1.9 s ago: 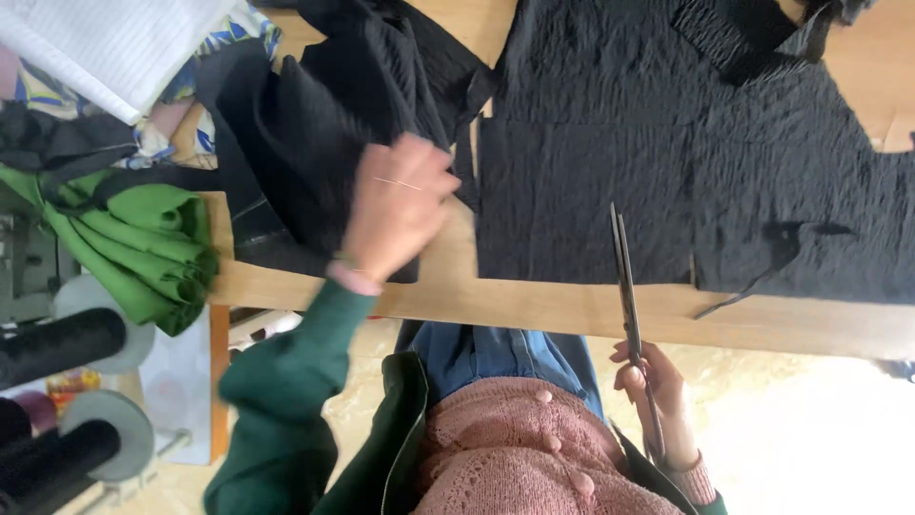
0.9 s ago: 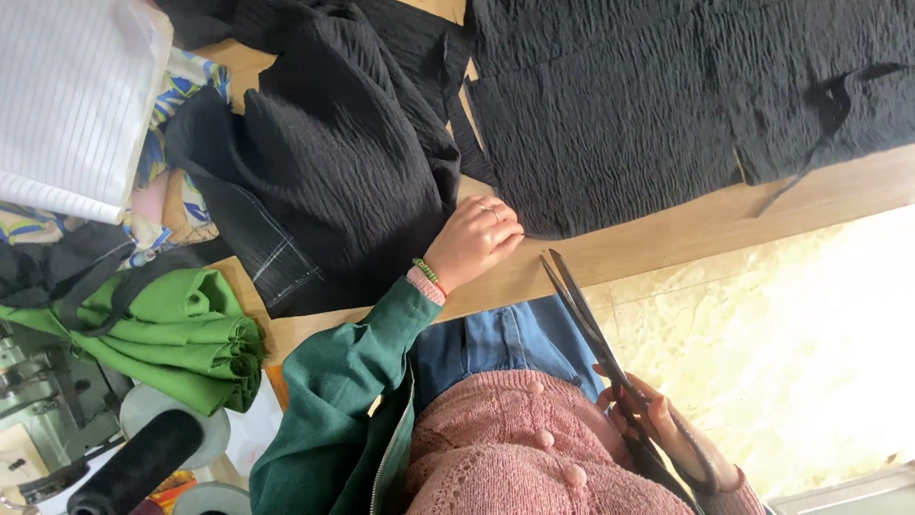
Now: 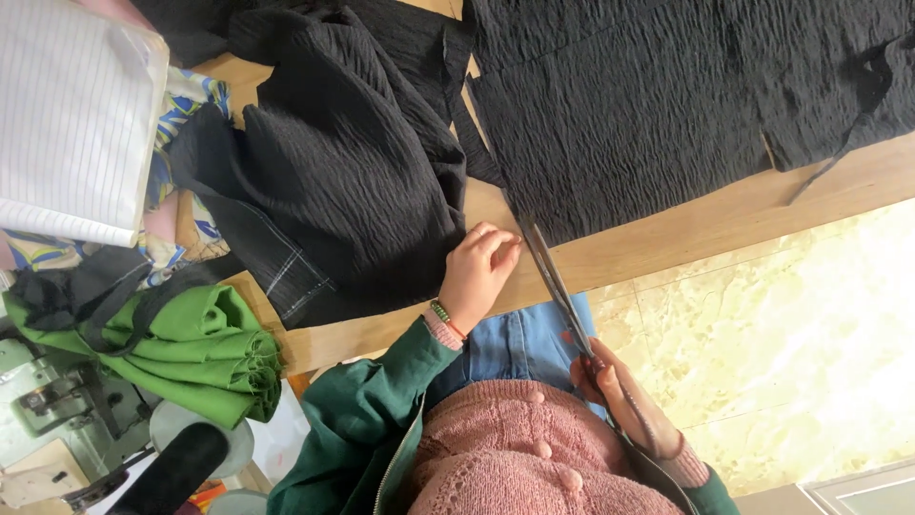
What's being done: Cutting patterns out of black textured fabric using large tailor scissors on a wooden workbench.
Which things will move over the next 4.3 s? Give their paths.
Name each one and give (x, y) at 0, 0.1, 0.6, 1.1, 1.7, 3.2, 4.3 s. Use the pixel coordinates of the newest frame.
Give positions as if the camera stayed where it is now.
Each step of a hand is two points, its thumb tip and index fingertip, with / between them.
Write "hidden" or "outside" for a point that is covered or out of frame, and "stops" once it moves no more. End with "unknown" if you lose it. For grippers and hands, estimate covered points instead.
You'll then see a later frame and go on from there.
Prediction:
large tailor scissors: (578, 329) (574, 328) (574, 324) (564, 298) (550, 256) (528, 204) (789, 223)
thin black fabric trimming: hidden hidden hidden hidden (508, 185) (497, 148) (414, 124)
left hand: (517, 246)/(516, 242) (522, 243)/(518, 242) (515, 242)/(517, 244) (525, 230)/(513, 236) (518, 234)/(511, 233) (512, 231)/(508, 228) (587, 183)/(574, 154)
right hand: (608, 366)/(565, 339) (598, 365)/(556, 342) (598, 356)/(557, 350) (576, 326)/(547, 327) (572, 276)/(535, 295) (545, 197)/(513, 238) (844, 237)/(763, 272)

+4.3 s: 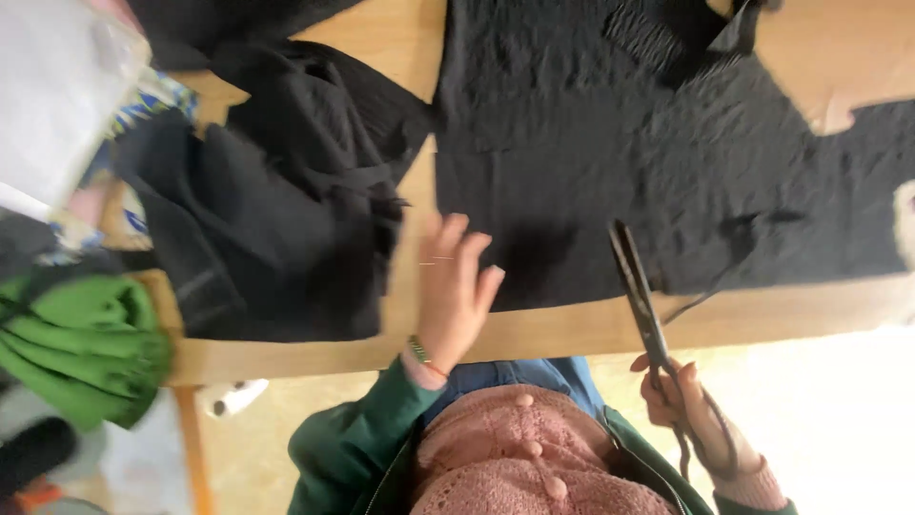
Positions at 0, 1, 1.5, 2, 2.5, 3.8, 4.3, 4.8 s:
large tailor scissors: (653, 340) (765, 243) (734, 140) (718, 135) (702, 138) (584, 147) (556, 148) (558, 153)
left hand: (494, 269)/(487, 242) (640, 251)/(644, 245) (659, 259)/(652, 256) (647, 260)/(647, 255) (652, 254)/(647, 257) stops
right hand: (687, 364)/(630, 377) (834, 248)/(750, 268) (785, 142)/(719, 157) (769, 137)/(709, 150) (738, 140)/(707, 163) (602, 149)/(612, 168) (569, 156)/(596, 167) (567, 159)/(599, 172)

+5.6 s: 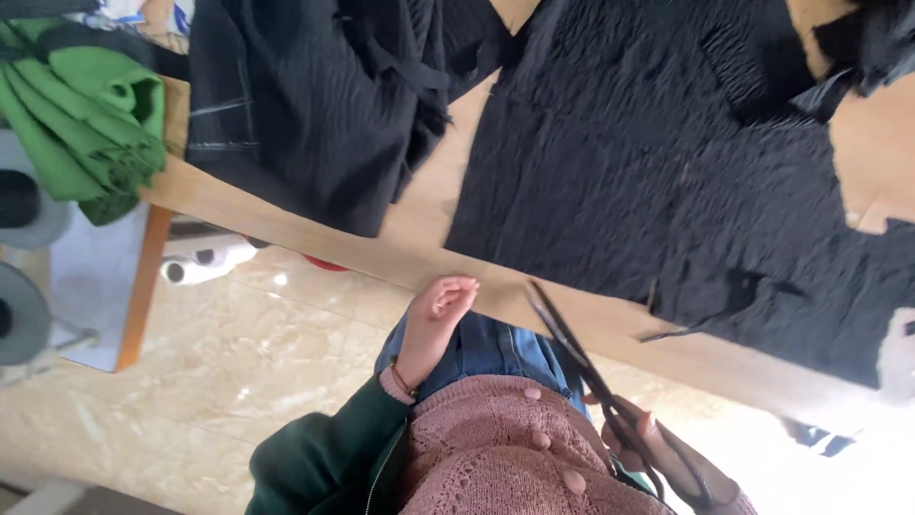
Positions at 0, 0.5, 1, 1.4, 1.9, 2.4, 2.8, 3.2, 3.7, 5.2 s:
large tailor scissors: (600, 389) (539, 351) (553, 342) (571, 325) (573, 291) (572, 273) (569, 280) (532, 318) (646, 384) (823, 246)
small black fabric scrap: hidden hidden hidden hidden hidden (463, 248) (452, 263) (276, 266) hidden hidden
left hand: (473, 294)/(476, 286) (477, 269)/(489, 271) (484, 264)/(497, 270) (482, 261)/(499, 267) (486, 261)/(493, 267) (486, 260)/(494, 264) (467, 277)/(482, 284) (298, 268)/(292, 269) (487, 292)/(498, 252) (393, 192)/(391, 184)
right hand: (646, 415)/(580, 401) (565, 376)/(523, 356) (566, 362)/(535, 358) (587, 349)/(570, 348) (591, 304)/(579, 317) (583, 283)/(579, 278) (589, 300)/(580, 311) (559, 351)/(531, 354) (639, 405)/(606, 390) (789, 293)/(829, 279)

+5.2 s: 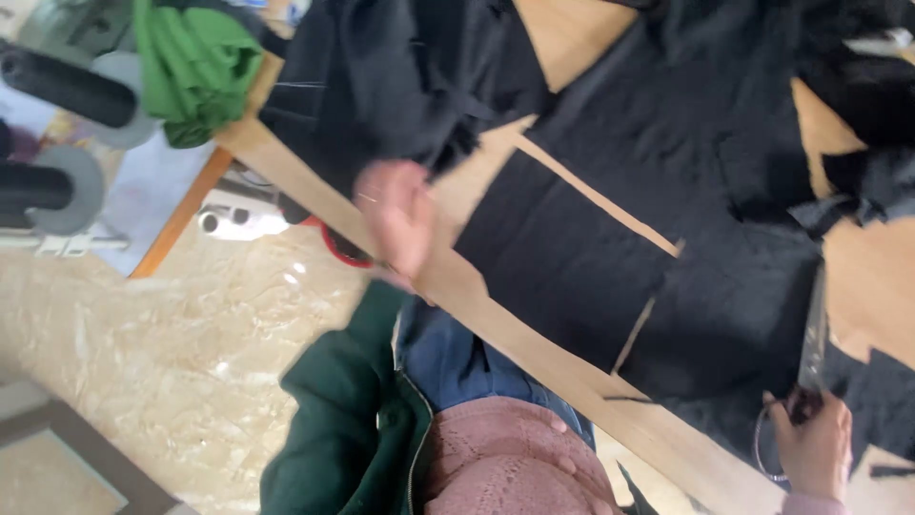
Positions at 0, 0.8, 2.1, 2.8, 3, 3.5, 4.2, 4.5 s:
large tailor scissors: (811, 365) (795, 374) stops
black garment with white markings: (393, 86) (386, 63) (513, 166) (493, 167) (492, 168) (489, 163) (482, 161) (481, 162)
left hand: (420, 186)/(421, 180) (457, 169)/(454, 179) (448, 212)/(464, 193) (433, 252)/(430, 233) (437, 251)/(434, 231) (441, 250)/(435, 231) (457, 232)/(457, 225) (457, 231)/(453, 223)
right hand: (769, 402)/(812, 400) (614, 307)/(591, 283) (675, 309)/(673, 320) (606, 347)/(640, 338) stops

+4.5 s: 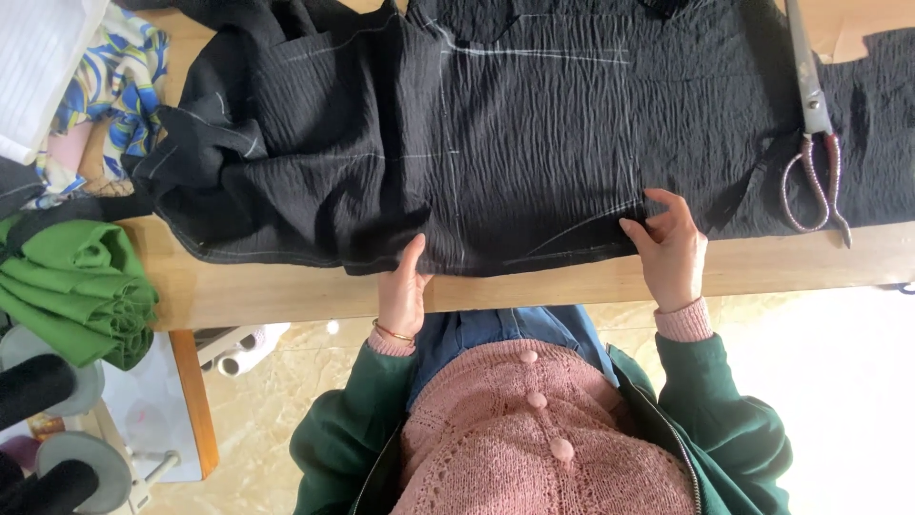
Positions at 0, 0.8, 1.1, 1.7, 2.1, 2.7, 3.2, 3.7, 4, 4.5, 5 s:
black garment with white markings: (393, 154) (395, 145) (395, 150) (396, 156) (387, 155) (390, 159) (393, 154) (391, 150) (390, 151) (376, 155) (390, 124)
left hand: (424, 235)/(415, 228) (415, 237)/(397, 226) (409, 252)/(385, 237) (414, 252)/(384, 232) (414, 255)/(380, 233) (411, 251)/(378, 233) (426, 259)/(414, 243) (439, 231)/(436, 224) (438, 240)/(440, 235) (422, 231)/(451, 256) (422, 227)/(435, 233)
right hand: (623, 223)/(650, 196) (635, 219)/(655, 194) (638, 224)/(658, 198) (625, 249)/(663, 217) (647, 242)/(662, 224) (649, 248)/(661, 231) (646, 243)/(658, 231) (645, 241)/(658, 227) (643, 243)/(658, 230) (633, 241)/(646, 229) (645, 239)/(651, 228)

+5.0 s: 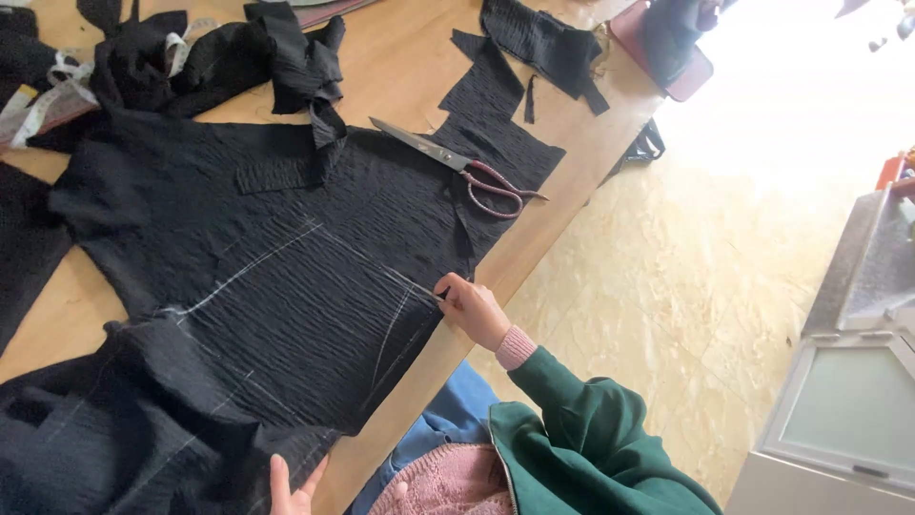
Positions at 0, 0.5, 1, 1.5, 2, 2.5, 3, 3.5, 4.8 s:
large tailor scissors: (460, 164) (460, 164) (460, 164) (460, 164) (458, 162) (460, 167) (411, 50) (404, 35) (402, 41)
black garment with white markings: (200, 393) outside outside stops
large black textured fabric sheet: (336, 193) (336, 193) (336, 193) (336, 193) (370, 155) (377, 166) (377, 166) (377, 166) (357, 172)
rectangular black fabric piece: hidden (345, 341) (345, 341) (345, 341) (345, 341) (345, 341) (337, 346) (297, 398) (294, 380)
narrow black fabric strip: (465, 243) (465, 243) (465, 243) (465, 243) (465, 243) (465, 243) (465, 243) (465, 243) (493, 65)
left hand: (276, 452)/(300, 441) outside outside (285, 318)/(229, 310) (327, 182)/(281, 161) (351, 251)/(298, 239) (356, 319)/(305, 320) (309, 376)/(253, 383) (376, 210)/(331, 186)
right hand: (444, 302)/(439, 293) (369, 387)/(363, 371) (417, 353)/(417, 335) (478, 243)/(480, 213) (479, 205)/(476, 176) (500, 192)/(499, 168) (440, 79)/(445, 53) (439, 64)/(436, 38) (523, 82)/(524, 66)

